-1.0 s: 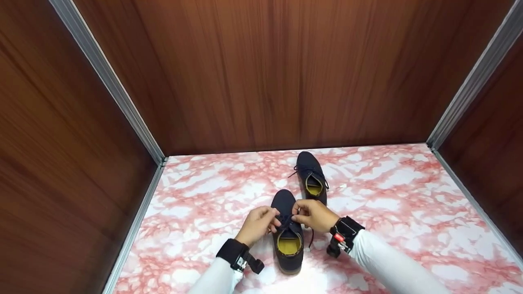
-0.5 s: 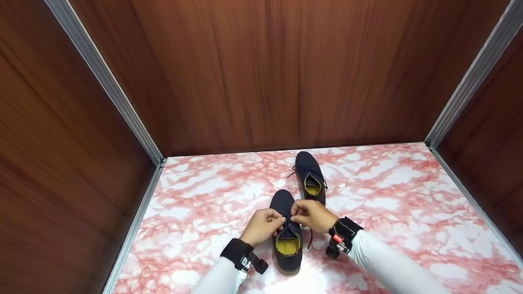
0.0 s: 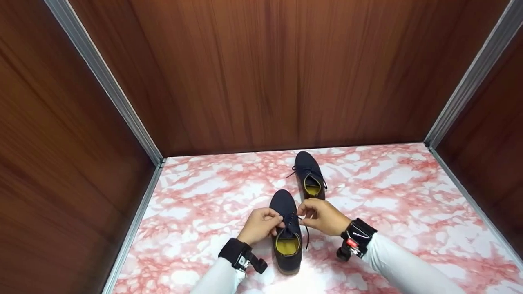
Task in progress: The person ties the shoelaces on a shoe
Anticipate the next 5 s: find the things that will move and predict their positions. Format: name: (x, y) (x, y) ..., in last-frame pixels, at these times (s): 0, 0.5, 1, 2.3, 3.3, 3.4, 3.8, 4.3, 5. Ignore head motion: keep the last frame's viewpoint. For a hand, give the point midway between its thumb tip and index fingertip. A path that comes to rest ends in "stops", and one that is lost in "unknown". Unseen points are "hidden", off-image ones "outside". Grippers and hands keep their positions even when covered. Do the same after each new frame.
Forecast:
left hand: (286, 216) (286, 216) (273, 213) (262, 223) (263, 224) (262, 224) (262, 223) (266, 223) (274, 228)
right hand: (303, 217) (300, 228) (307, 211) (321, 218) (324, 218) (325, 217) (325, 217) (321, 219) (316, 231)

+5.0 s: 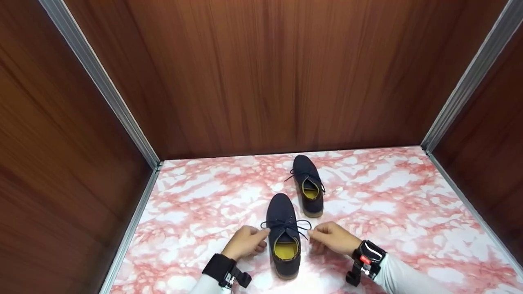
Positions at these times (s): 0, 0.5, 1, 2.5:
navy shoe with yellow insole: (284, 235) (283, 236) (277, 223) hidden
dark navy shoelace: (284, 226) (284, 226) (279, 217) hidden
left hand: (272, 232) (280, 242) (276, 236) unknown
right hand: (314, 235) (300, 248) (293, 238) unknown

